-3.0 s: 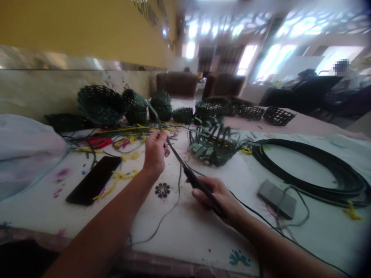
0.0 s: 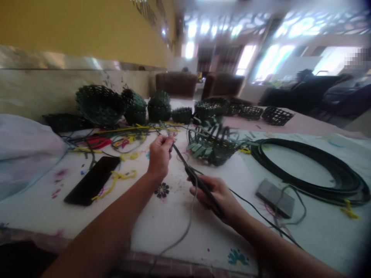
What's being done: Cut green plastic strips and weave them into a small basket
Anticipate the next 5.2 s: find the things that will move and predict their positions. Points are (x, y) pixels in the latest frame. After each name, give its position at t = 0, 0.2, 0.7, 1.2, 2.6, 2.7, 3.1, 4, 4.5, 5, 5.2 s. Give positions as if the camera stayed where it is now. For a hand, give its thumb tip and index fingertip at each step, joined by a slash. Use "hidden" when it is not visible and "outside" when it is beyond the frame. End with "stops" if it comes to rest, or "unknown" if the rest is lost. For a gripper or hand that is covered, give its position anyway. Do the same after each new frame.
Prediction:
black-handled scissors: (194, 178) (194, 178) (192, 177) (192, 176) (192, 176) (194, 176) (194, 177) (196, 177) (195, 175) (198, 174) (199, 171)
long green plastic strip: (195, 192) (196, 192) (194, 194) (194, 195) (191, 203) (198, 200) (192, 201) (201, 206) (208, 211) stops
left hand: (173, 135)/(172, 143) (174, 135)/(173, 143) (166, 132)/(167, 139) (166, 134)/(167, 140) (170, 135)/(170, 141) (173, 136)/(172, 143) (175, 136)/(175, 144) (175, 136)/(178, 143) (175, 138)/(180, 143) (177, 138)/(182, 141) (184, 143)/(183, 146)
right hand: (188, 192)/(190, 190) (187, 192)/(192, 193) (187, 190)/(184, 183) (187, 189)/(186, 178) (186, 190)/(187, 183) (186, 188)/(186, 182) (188, 188)/(193, 190) (188, 187)/(192, 188) (188, 188)/(189, 184) (190, 183)/(193, 183) (192, 181)/(193, 177)

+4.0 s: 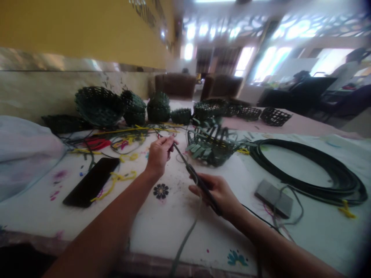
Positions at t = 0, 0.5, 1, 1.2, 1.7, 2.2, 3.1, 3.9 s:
black-handled scissors: (195, 178) (193, 177) (197, 175) (199, 172) (199, 172) (198, 172) (220, 157) (319, 178)
long green plastic strip: (200, 207) (208, 212) (207, 212) (205, 210) (208, 211) (208, 213) (176, 203) (176, 206)
left hand: (174, 137)/(177, 144) (175, 139)/(180, 145) (177, 139)/(181, 142) (183, 144)/(182, 147) (186, 150)/(185, 152) (185, 148)/(182, 151) (172, 140)/(166, 142) (181, 144)/(175, 142)
right hand: (188, 188)/(191, 189) (187, 189)/(188, 185) (190, 184)/(192, 184) (192, 182)/(192, 178) (191, 182)/(191, 179) (190, 182)/(190, 178) (207, 167)/(208, 156) (312, 177)/(316, 179)

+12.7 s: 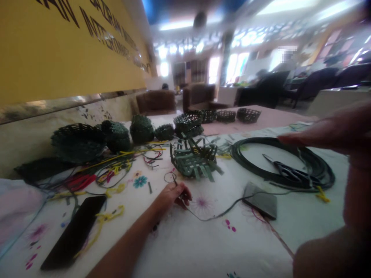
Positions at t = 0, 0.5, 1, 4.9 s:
long green plastic strip: (216, 218) (222, 178) (242, 164) (246, 163)
left hand: (186, 182)/(190, 197) (170, 172)/(176, 183) (184, 183)/(185, 172) unknown

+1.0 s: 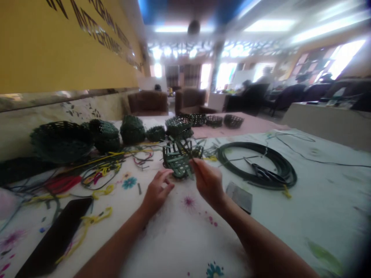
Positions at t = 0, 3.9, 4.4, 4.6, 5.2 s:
long green plastic strip: (223, 165) (228, 164) (221, 169) (224, 167) (233, 161)
unfinished green woven basket: (182, 161) (183, 158) (182, 159) (181, 160) (174, 163)
right hand: (192, 164)/(188, 164) (193, 170)/(195, 169) (192, 172)/(195, 171) unknown

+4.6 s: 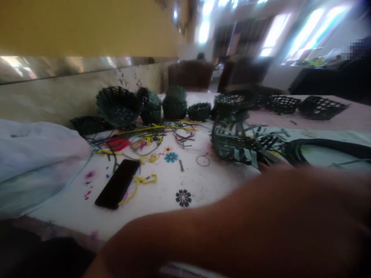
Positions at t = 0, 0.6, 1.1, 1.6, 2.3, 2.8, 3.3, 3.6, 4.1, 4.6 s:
long green plastic strip: (320, 171) (356, 166) (357, 166) (354, 164) (363, 178) (362, 193) (359, 193) outside (366, 195) outside
unfinished green woven basket: (238, 145) (231, 148) (229, 154) (228, 145) (244, 150) (244, 160) (243, 160) (243, 159) (242, 155) (246, 157)

